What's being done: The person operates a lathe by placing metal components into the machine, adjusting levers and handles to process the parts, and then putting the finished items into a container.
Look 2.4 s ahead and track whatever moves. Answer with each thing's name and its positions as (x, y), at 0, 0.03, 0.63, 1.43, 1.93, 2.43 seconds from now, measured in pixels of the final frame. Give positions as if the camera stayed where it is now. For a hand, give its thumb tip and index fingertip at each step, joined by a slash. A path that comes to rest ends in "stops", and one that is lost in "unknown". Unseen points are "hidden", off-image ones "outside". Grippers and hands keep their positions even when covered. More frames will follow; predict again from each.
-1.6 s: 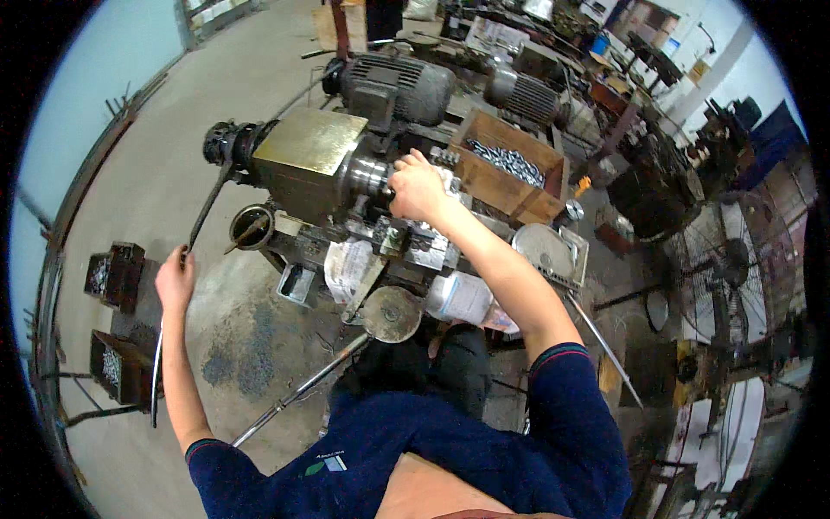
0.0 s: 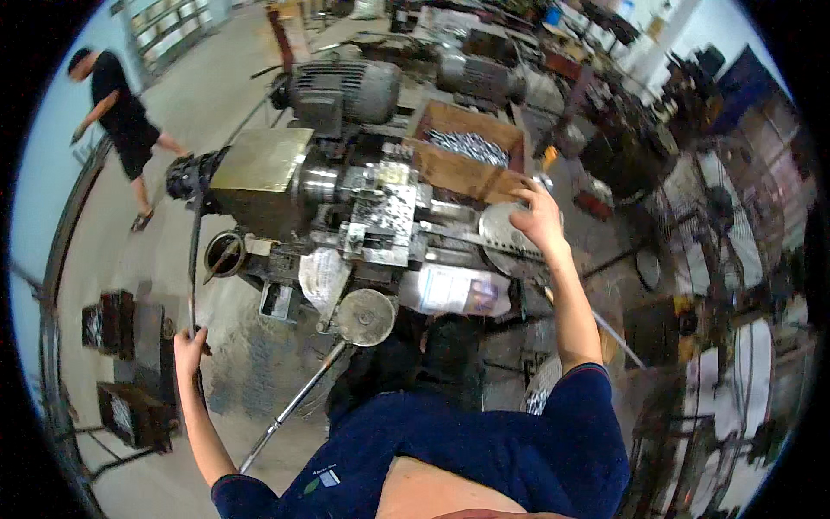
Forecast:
long curved metal lever: (193, 292) (192, 291) (181, 293) (195, 285) (187, 375) (187, 375)
small metal part: hidden hidden (570, 410) (572, 364) (402, 296) (395, 297)
left hand: (203, 328)/(201, 334) (202, 328)/(201, 334) (188, 313)/(190, 326) (209, 323)/(196, 305) (402, 296)/(393, 308) (391, 299)/(386, 308)
right hand: (516, 214)/(515, 191) (529, 229)/(529, 206) (569, 411)/(572, 413) (562, 370)/(565, 359) (410, 341)/(395, 306) (406, 331)/(390, 309)

